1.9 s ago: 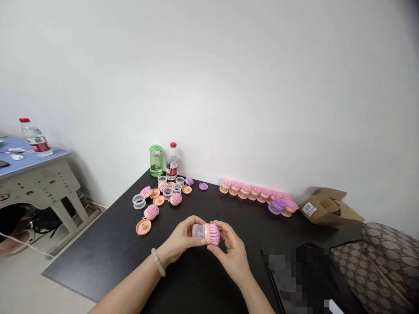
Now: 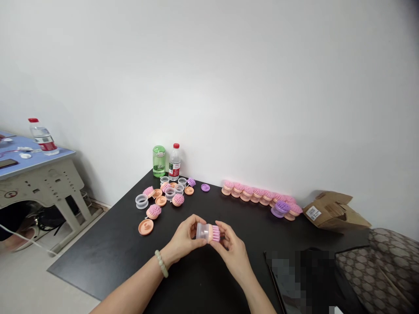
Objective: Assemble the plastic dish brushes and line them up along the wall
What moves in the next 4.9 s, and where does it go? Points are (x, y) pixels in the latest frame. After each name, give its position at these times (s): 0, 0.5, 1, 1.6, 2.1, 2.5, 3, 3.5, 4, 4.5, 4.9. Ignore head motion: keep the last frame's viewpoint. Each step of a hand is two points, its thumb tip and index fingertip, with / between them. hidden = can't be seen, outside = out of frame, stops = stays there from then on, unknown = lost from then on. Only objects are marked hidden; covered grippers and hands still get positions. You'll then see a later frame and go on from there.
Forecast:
pink bristle brush head: (214, 233) (215, 237) (213, 237) (207, 239) (205, 245) (205, 242) (196, 224) (193, 222) (198, 226) (195, 224) (194, 224)
clear plastic brush body: (203, 232) (204, 234) (202, 239) (206, 255) (199, 259) (204, 263) (203, 237) (203, 230) (210, 234) (205, 228) (205, 228)
peach oval cap: (189, 190) (189, 190) (189, 190) (189, 190) (187, 191) (193, 206) (215, 229) (220, 237) (215, 237) (212, 233) (211, 232)
left hand: (212, 243)/(205, 226) (210, 246)/(205, 228) (206, 250)/(208, 232) (212, 266)/(210, 237) (201, 285)/(212, 240) (204, 280)/(209, 239) (207, 239)/(201, 222) (204, 231)/(198, 219) (208, 236)/(205, 226) (208, 233)/(201, 223) (207, 233)/(201, 224)
right hand: (213, 238)/(215, 223) (216, 236)/(217, 224) (210, 242)/(211, 230) (202, 219)/(198, 210) (191, 197)/(186, 192) (193, 209)/(191, 210) (213, 231)/(217, 234) (214, 236)/(215, 225) (217, 232)/(211, 222) (212, 237)/(211, 223) (211, 238)/(210, 221)

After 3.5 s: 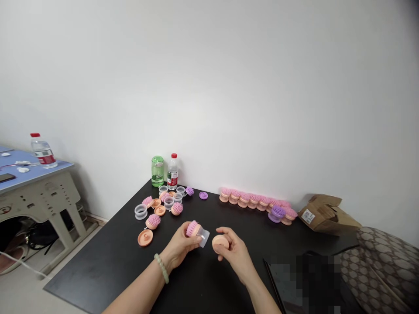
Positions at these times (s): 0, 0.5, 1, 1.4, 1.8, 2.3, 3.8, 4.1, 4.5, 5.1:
pink bristle brush head: (193, 229) (198, 234) (195, 231) (194, 232) (195, 232) (195, 233) (195, 234) (196, 236) (196, 237) (195, 240)
peach oval cap: (220, 244) (215, 244) (211, 240) (211, 240) (209, 241) (211, 239) (213, 250) (214, 244) (212, 245) (210, 250)
left hand: (204, 238)/(198, 227) (208, 242)/(204, 233) (207, 239)/(201, 231) (207, 239)/(200, 232) (208, 241)/(199, 233) (210, 246)/(199, 231) (208, 250)/(199, 232) (211, 251)/(202, 233) (210, 252)/(201, 235) (210, 255)/(202, 241)
right hand: (214, 243)/(215, 232) (216, 239)/(211, 230) (212, 244)/(210, 230) (211, 245)/(210, 228) (211, 247)/(209, 229) (211, 243)/(213, 225) (208, 256)/(212, 249) (207, 250)/(214, 240) (204, 250)/(213, 240) (209, 255)/(206, 244)

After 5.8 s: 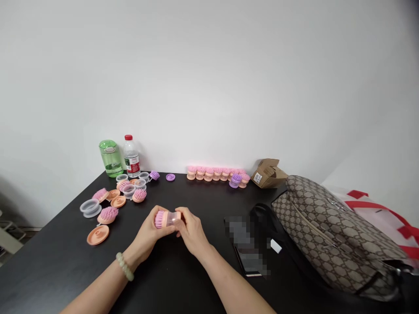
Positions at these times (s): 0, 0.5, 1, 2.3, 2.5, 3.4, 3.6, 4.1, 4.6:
peach oval cap: (178, 218) (178, 216) (177, 219) (177, 216) (177, 216) (177, 216) (170, 224) (177, 224) (173, 220)
left hand: (177, 224)/(169, 215) (177, 224)/(168, 214) (173, 226)/(164, 211) (171, 225)/(165, 215) (171, 223)/(165, 217) (170, 226)/(166, 211) (163, 213)/(166, 216) (172, 231)/(167, 215) (165, 220)/(165, 211)
right hand: (174, 217)/(173, 212) (174, 219)/(174, 213) (170, 221)/(171, 215) (175, 216)/(172, 213) (175, 218)/(173, 212) (174, 218)/(175, 211) (175, 225)/(166, 222) (175, 212)/(171, 220) (171, 224)/(173, 213)

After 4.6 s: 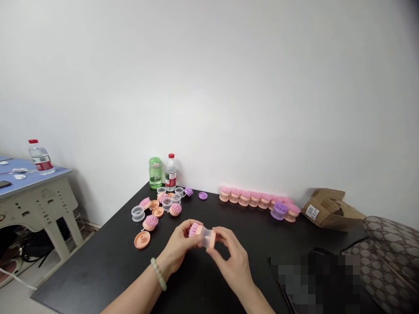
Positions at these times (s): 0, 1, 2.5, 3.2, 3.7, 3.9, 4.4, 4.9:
pink bristle brush head: (196, 231) (200, 235) (198, 234) (254, 210) (269, 205) stops
clear plastic brush body: (206, 237) (211, 237) (209, 241) (253, 217) (268, 211) stops
peach oval cap: (212, 241) (216, 238) (211, 246) (253, 223) (267, 215) stops
pink bristle brush head: (175, 209) (175, 209) (175, 209) (175, 209) (175, 209) (175, 209) (173, 211) (181, 227)
clear plastic brush body: (176, 199) (176, 199) (176, 199) (176, 199) (176, 199) (176, 199) (174, 201) (179, 216)
left hand: (206, 237)/(204, 228) (211, 244)/(204, 229) (208, 242)/(201, 224) (203, 239)/(201, 223) (202, 249)/(203, 228) (204, 259)/(207, 233) (212, 260)/(211, 235) (196, 244)/(200, 225)
right hand: (210, 244)/(212, 232) (210, 245)/(208, 228) (207, 252)/(206, 228) (250, 218)/(254, 217) (263, 207)/(266, 214) (256, 207)/(256, 214) (172, 204)/(171, 201) (184, 227)/(178, 223)

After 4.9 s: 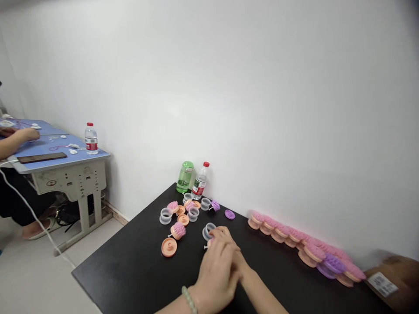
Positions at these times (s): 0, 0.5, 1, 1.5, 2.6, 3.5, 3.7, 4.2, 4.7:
pink bristle brush head: (210, 244) (238, 294) (249, 295) (264, 290) (267, 313) (280, 304) (278, 305) (277, 298) (263, 291)
clear plastic brush body: (209, 231) (224, 272) (226, 262) (244, 286) (248, 298) (260, 286) (259, 286) (259, 290) (254, 302)
left hand: (234, 276)/(242, 255) (222, 293)/(234, 252) (229, 278)/(233, 255) outside/(247, 282) (255, 270)/(250, 294) (271, 309)/(264, 260) (271, 308)/(259, 273) (272, 313)/(258, 278) outside/(266, 284)
right hand: (213, 246)/(208, 239) (244, 312)/(237, 280) (248, 299)/(246, 285) (259, 292)/(263, 276) outside/(260, 298) (278, 287)/(263, 281) (276, 291)/(264, 284) (270, 290)/(265, 280) (261, 306)/(269, 280)

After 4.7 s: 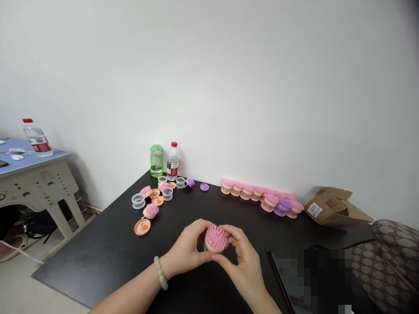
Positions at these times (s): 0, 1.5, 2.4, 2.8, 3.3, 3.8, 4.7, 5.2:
pink bristle brush head: (215, 239) (186, 213) (191, 217) (194, 221) (193, 222) (190, 222) (202, 229) (203, 232)
clear plastic brush body: (209, 249) (197, 219) (201, 229) (204, 233) (203, 236) (199, 237) (214, 237) (214, 239)
clear plastic brush body: (167, 194) (167, 194) (167, 195) (179, 203) stops
peach oval cap: (158, 201) (158, 201) (158, 201) (158, 201) (157, 202) (195, 203) (221, 241) (222, 244)
left hand: (224, 257)/(219, 233) (192, 211)/(189, 211) (197, 233)/(196, 215) (199, 238)/(197, 219) (194, 242)/(198, 217) (189, 239)/(198, 217) (214, 242)/(208, 224) (215, 237)/(209, 234)
right hand: (215, 250)/(222, 229) (198, 189)/(197, 182) (170, 201)/(164, 197) (183, 206)/(179, 202) (163, 207)/(153, 206) (194, 207)/(194, 211) (219, 251)/(219, 231) (218, 252)/(224, 232)

